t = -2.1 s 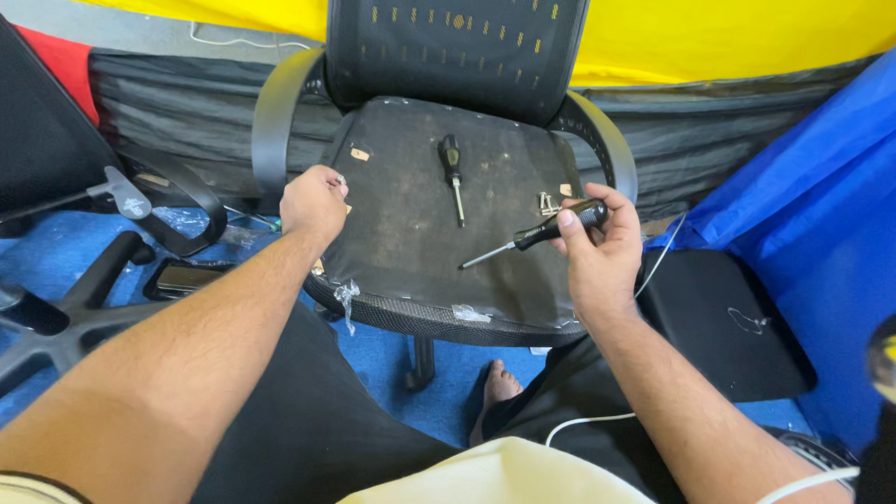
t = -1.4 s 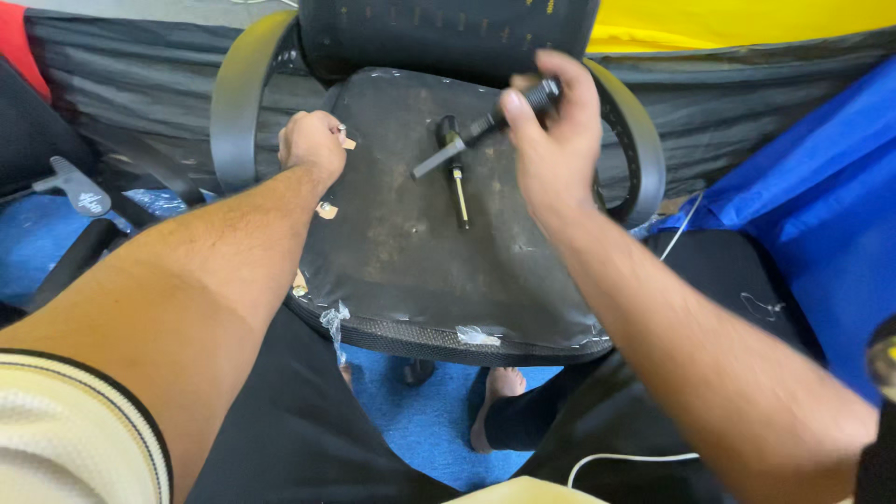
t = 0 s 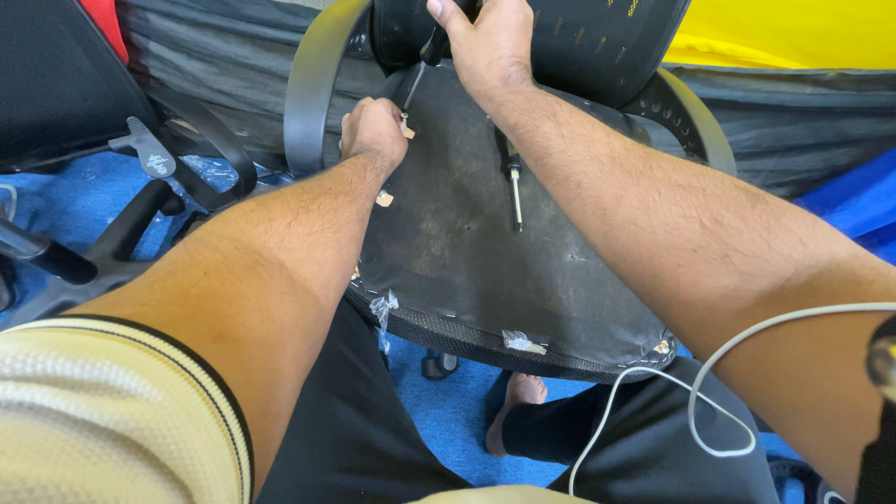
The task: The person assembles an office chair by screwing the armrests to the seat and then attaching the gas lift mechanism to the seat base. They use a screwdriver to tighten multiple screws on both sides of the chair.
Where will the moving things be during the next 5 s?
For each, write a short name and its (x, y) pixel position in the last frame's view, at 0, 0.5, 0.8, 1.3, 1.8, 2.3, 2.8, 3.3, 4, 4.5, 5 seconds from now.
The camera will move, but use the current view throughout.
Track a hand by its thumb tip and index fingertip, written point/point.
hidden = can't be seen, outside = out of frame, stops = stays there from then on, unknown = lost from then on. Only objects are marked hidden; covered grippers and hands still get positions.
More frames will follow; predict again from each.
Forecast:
black-handled screwdriver: (431, 53) (425, 46) (422, 44) (416, 41) (418, 46) (409, 49) (404, 46) (393, 59) (404, 63) stops
small metal screw: (403, 118) (405, 117) (403, 116) (402, 117) (402, 123) (401, 123) (401, 126) (396, 137) stops
left hand: (395, 132)/(399, 120) (394, 129)/(401, 118) (394, 127)/(399, 118) (410, 124)/(402, 120) (414, 127)/(404, 120) (412, 126)/(402, 120) (409, 131)/(400, 126) (406, 144)/(397, 134) stops

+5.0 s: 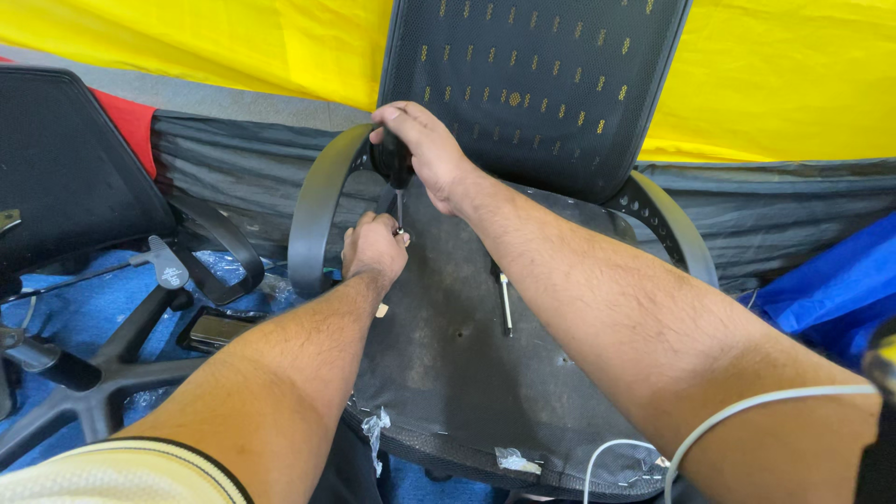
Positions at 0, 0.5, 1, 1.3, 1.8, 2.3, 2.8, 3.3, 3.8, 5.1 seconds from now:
right hand: (389, 115)/(377, 118) (395, 113)/(388, 112) (405, 114)/(386, 113) (390, 121)/(403, 125) (384, 116)/(394, 126) (395, 124)/(407, 124) (386, 175)/(390, 139) (391, 154)/(398, 130) (385, 162)/(397, 137) (378, 183)/(377, 156)

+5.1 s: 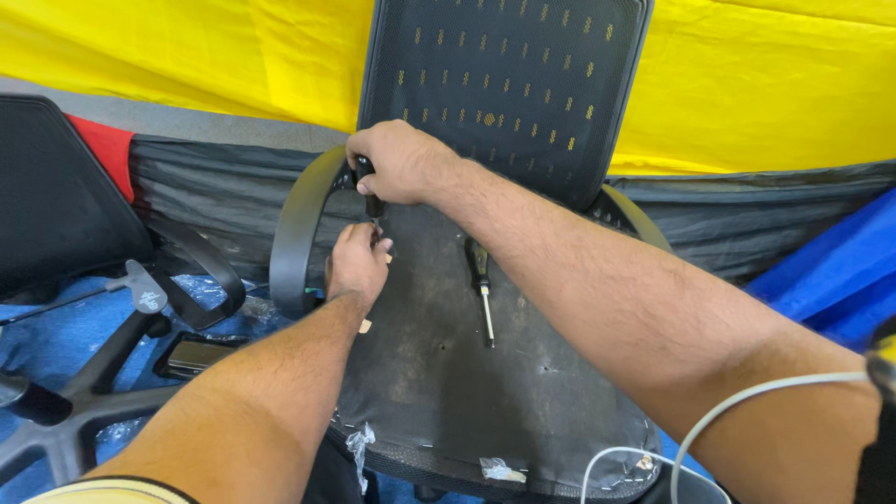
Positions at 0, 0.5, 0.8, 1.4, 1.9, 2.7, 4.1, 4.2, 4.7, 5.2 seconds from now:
right hand: (362, 195)/(360, 169) (362, 186)/(385, 156) (365, 191)/(359, 161) (369, 188)/(368, 154) (361, 180)/(380, 157) (350, 176)/(379, 163) (354, 160)/(376, 160) (353, 169)/(375, 161) (357, 175)/(387, 154) (357, 180)/(387, 169)

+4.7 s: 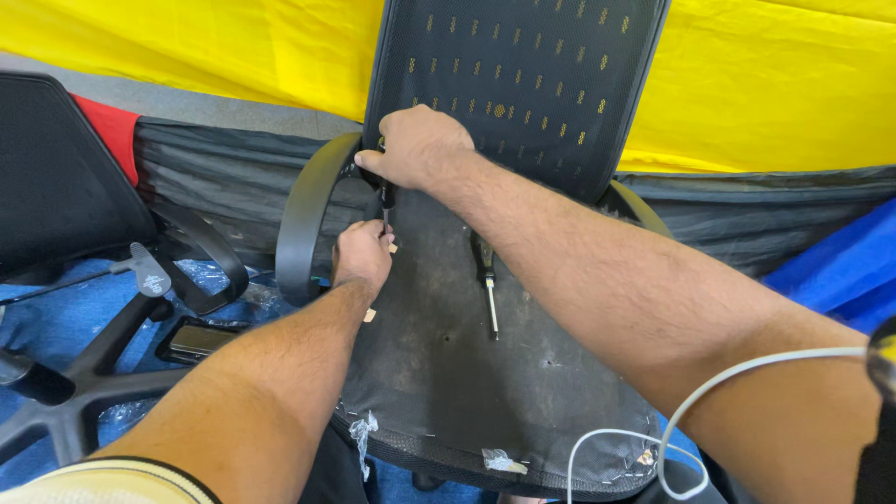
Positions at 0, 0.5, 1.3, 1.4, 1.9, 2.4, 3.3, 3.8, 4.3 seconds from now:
right hand: (365, 166)/(395, 146) (364, 171)/(395, 162) (364, 167)/(386, 157) (361, 159)/(390, 155) (361, 160)/(385, 144) (356, 163)/(386, 157) (368, 172)/(378, 160) (384, 171)/(385, 161) (381, 186)/(380, 161)

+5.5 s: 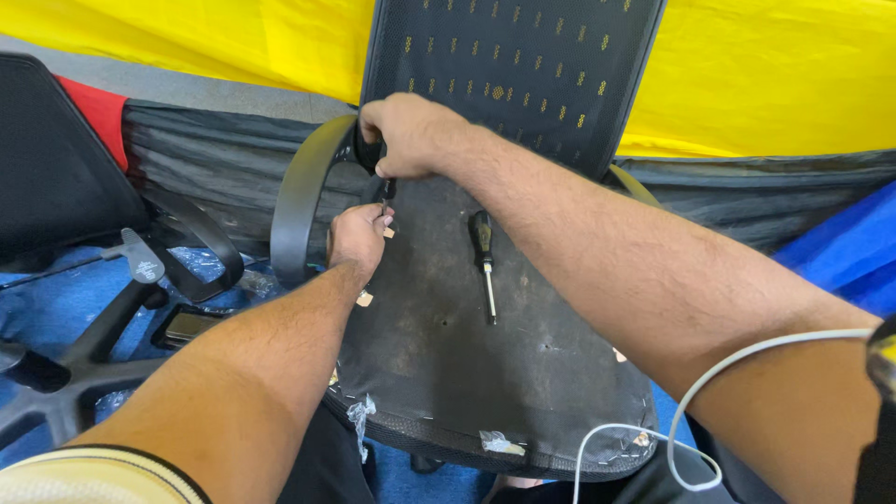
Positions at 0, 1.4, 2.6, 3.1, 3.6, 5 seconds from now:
right hand: (378, 170)/(384, 146) (364, 155)/(386, 137) (377, 153)/(401, 142) (382, 163)/(384, 146) (385, 158)/(383, 136) (373, 161)/(385, 144)

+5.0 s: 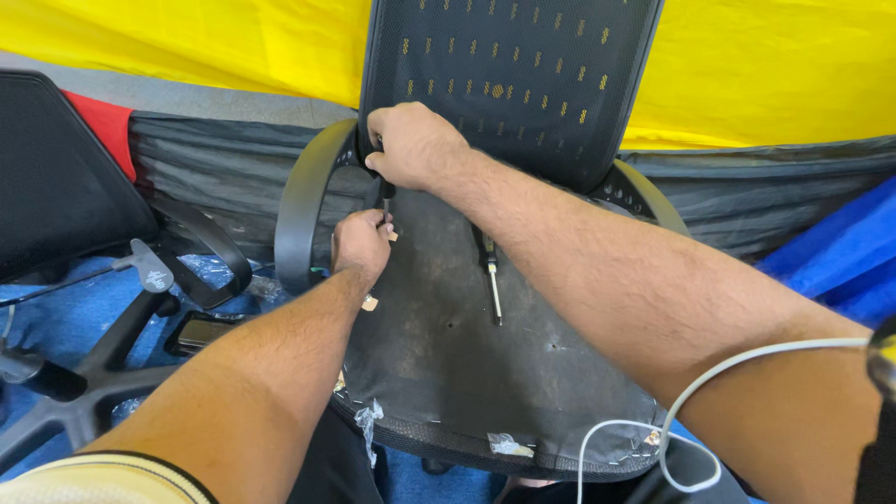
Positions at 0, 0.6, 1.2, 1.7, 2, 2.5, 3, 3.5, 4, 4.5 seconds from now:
right hand: (369, 164)/(381, 147) (362, 169)/(373, 145) (364, 174)/(368, 145) (362, 180)/(374, 145) (370, 164)/(392, 146) (372, 167)/(388, 154) (391, 170)/(385, 153) (367, 180)/(380, 155) (372, 166)/(403, 163) (376, 161)/(399, 162)

